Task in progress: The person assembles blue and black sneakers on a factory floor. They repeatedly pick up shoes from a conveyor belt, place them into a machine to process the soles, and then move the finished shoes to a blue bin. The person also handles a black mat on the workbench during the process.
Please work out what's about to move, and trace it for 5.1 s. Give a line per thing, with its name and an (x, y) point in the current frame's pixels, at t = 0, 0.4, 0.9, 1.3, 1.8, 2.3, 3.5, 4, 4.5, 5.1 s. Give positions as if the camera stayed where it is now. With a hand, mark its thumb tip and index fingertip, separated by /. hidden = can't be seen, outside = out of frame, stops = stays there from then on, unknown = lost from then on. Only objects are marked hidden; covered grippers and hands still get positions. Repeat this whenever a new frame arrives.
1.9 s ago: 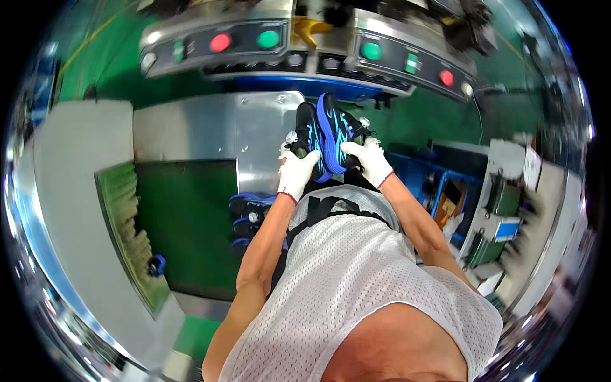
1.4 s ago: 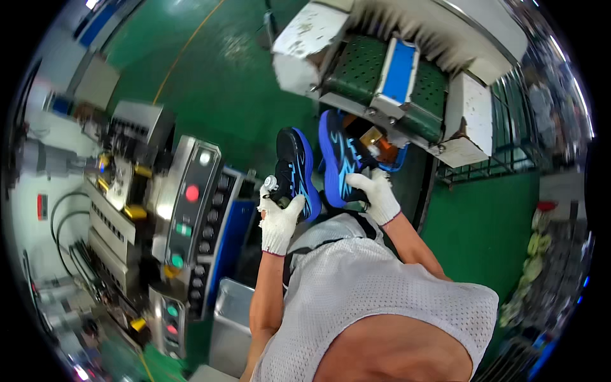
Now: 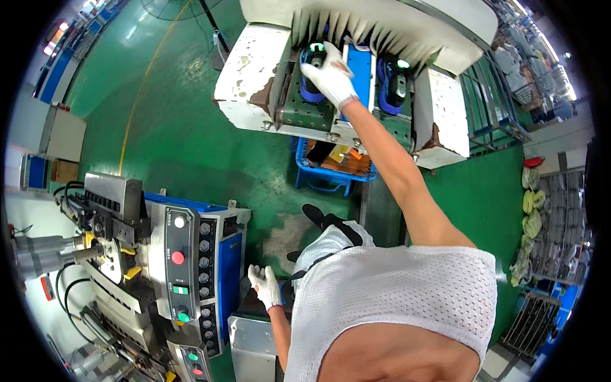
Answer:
black and blue sneaker: (313, 74) (315, 72) (330, 48) (335, 38) (338, 56) (322, 74) (333, 83) (326, 74) (323, 57) (328, 52)
black and blue sneaker: (310, 343) (310, 343) (310, 343) (307, 341) (301, 338) (252, 214) (315, 33) stops
left hand: (267, 268)/(251, 264) (274, 275)/(258, 275) (301, 300)/(292, 309) (312, 338)/(320, 347) (301, 339)/(309, 338) (271, 241)/(246, 233) (299, 135)/(281, 118) (266, 254)/(251, 254) (249, 305)/(238, 307) (256, 287)/(244, 289)
right hand: (307, 67)/(327, 45) (307, 51)/(316, 47) (330, 36)/(324, 22) (345, 27)/(327, 19) (324, 36)/(331, 38) (315, 54)/(319, 47) (349, 75)/(350, 62) (311, 55)/(316, 50) (311, 42)/(320, 40) (313, 40)/(322, 35)

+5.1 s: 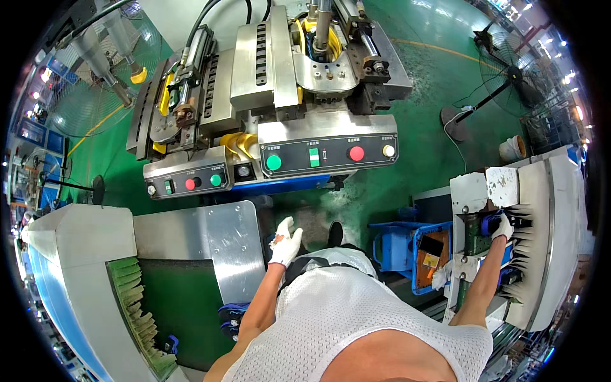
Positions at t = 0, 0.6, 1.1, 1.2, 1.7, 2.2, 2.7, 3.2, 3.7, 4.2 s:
black and blue sneaker: (317, 43) (317, 43) (317, 43) (299, 58) (307, 63) (317, 89) (482, 248) (486, 280) (491, 285) hidden
left hand: (295, 231)/(285, 219) (275, 234)/(266, 223) (236, 258)/(226, 253) (234, 259)/(225, 254) (245, 253)/(237, 251) (238, 245)/(231, 239) (272, 229)/(270, 216) (341, 234)/(338, 220) (312, 244)/(303, 235) (207, 278)/(201, 277)
right hand: (498, 211)/(500, 215) (360, 184)/(372, 167) (322, 92)/(336, 79) (311, 79)/(329, 69) (316, 64)/(326, 65) (357, 102)/(354, 103) (466, 255)/(456, 257) (488, 276)/(486, 288) (397, 218)/(400, 202) (287, 229)/(283, 214)

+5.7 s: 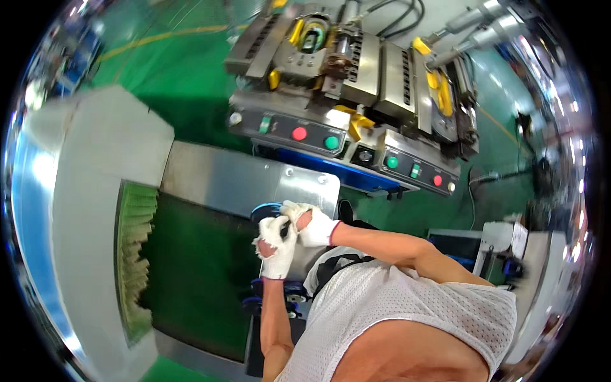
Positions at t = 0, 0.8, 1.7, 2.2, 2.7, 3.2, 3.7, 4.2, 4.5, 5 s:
black and blue sneaker: (270, 218) (435, 90) (447, 87) (447, 87) (447, 87) (447, 87) (447, 87) hidden hidden hidden
mint green sneaker: (312, 36) (312, 36) (312, 36) (312, 36) (312, 36) (312, 36) (300, 41) (289, 48) (251, 202) (231, 175)
left hand: (289, 228)/(283, 222) (400, 181)/(397, 160) (308, 228)/(295, 221) (240, 246)/(232, 242) (275, 242)/(266, 236) (318, 78)/(311, 64) (306, 46)/(293, 39) (285, 62)/(262, 49) (255, 201)/(238, 200) (239, 181)/(225, 178)
right hand: (297, 230)/(286, 212) (430, 89)/(433, 94) (378, 164)/(382, 138) (339, 221)/(335, 199) (378, 224)/(386, 213) (373, 225)/(378, 227) (371, 253)/(376, 248) (387, 222)/(388, 222) (389, 209)/(387, 208) (383, 206)/(383, 205)

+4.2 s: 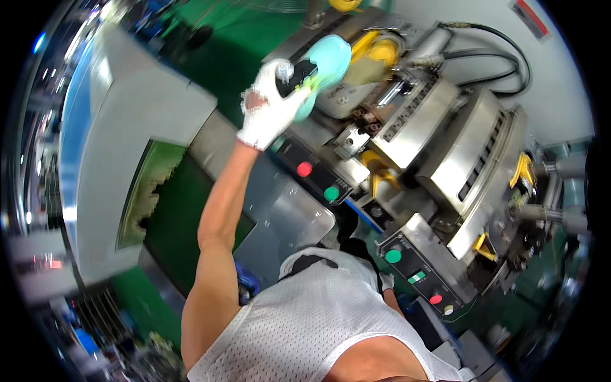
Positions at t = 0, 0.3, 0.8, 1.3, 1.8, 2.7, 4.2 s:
mint green sneaker: (315, 74) (247, 206) (251, 167) (267, 168) (256, 171) (224, 170) (224, 170)
left hand: (293, 99)/(271, 76) (245, 210)/(232, 202) (249, 180)/(238, 171) (157, 202)/(152, 201) (165, 224)/(157, 224) (195, 246)/(191, 241) (291, 256)/(290, 249)
right hand: (377, 273)/(381, 272) (383, 265)/(384, 261) (372, 263)/(374, 262) (323, 252)/(329, 240) (241, 182)/(252, 172) (290, 250)/(304, 237) (356, 260)/(365, 261)

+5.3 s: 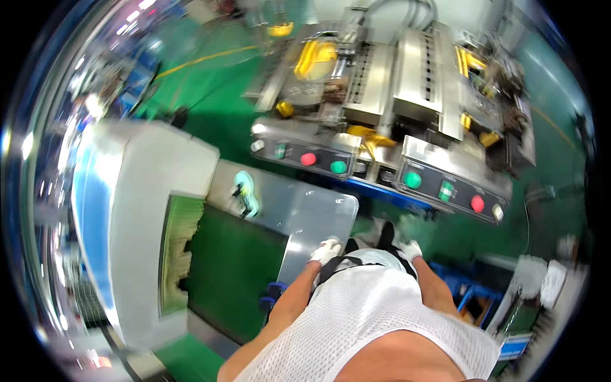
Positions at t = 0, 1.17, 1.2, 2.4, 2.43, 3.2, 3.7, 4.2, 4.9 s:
black and blue sneaker: hidden (467, 100) (467, 100) (481, 85) (482, 85) (326, 214) (325, 208) (323, 208) (322, 211)
black and blue sneaker: (268, 305) (268, 305) (268, 305) (268, 305) (268, 305) (273, 306) (281, 309) stops
left hand: (338, 246)/(336, 242) (336, 245)/(333, 242) (335, 245)/(332, 241) (317, 311)/(311, 309) (312, 311)/(306, 310) (292, 305)/(285, 295) (282, 318)/(279, 310) (280, 317)/(278, 309) (285, 306)/(272, 302)
right hand: (395, 249)/(400, 246) (447, 186)/(453, 173) (455, 177)/(462, 163) (478, 73)/(484, 77) (480, 74)/(486, 77) (332, 223)/(338, 204) (330, 219)/(337, 200) (327, 220)/(335, 200) (328, 224)/(335, 206)

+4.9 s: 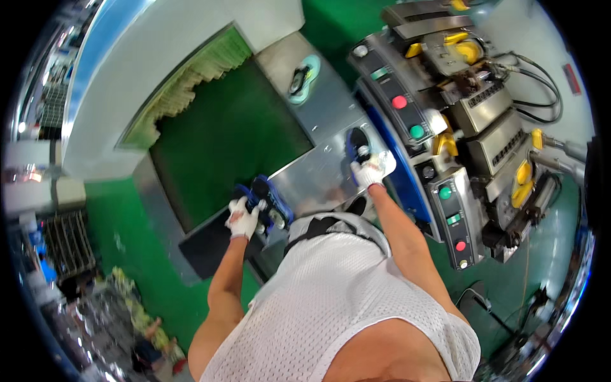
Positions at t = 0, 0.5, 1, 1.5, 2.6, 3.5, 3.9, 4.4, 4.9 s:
black and blue sneaker: (359, 150) (353, 148) (356, 147) (354, 148) (354, 147) (357, 153) (361, 149) (351, 162) (312, 184)
black and blue sneaker: (273, 202) (273, 202) (273, 202) (273, 202) (273, 202) (273, 202) (273, 202) (273, 202) (275, 188)
left hand: (257, 209)/(246, 197) (251, 203)/(242, 200) (253, 196)/(247, 198) (254, 199)/(247, 200) (249, 200)/(243, 198) (250, 205)/(232, 201) (287, 253)/(267, 254) (247, 269)/(237, 275) (199, 257)/(194, 261)
right hand: (353, 164)/(369, 155) (345, 161)/(352, 164) (346, 164)/(360, 158) (346, 163)/(360, 158) (345, 165)/(355, 162) (353, 163)/(368, 156) (356, 156)/(373, 144) (347, 160)/(366, 139) (261, 207)/(253, 188)

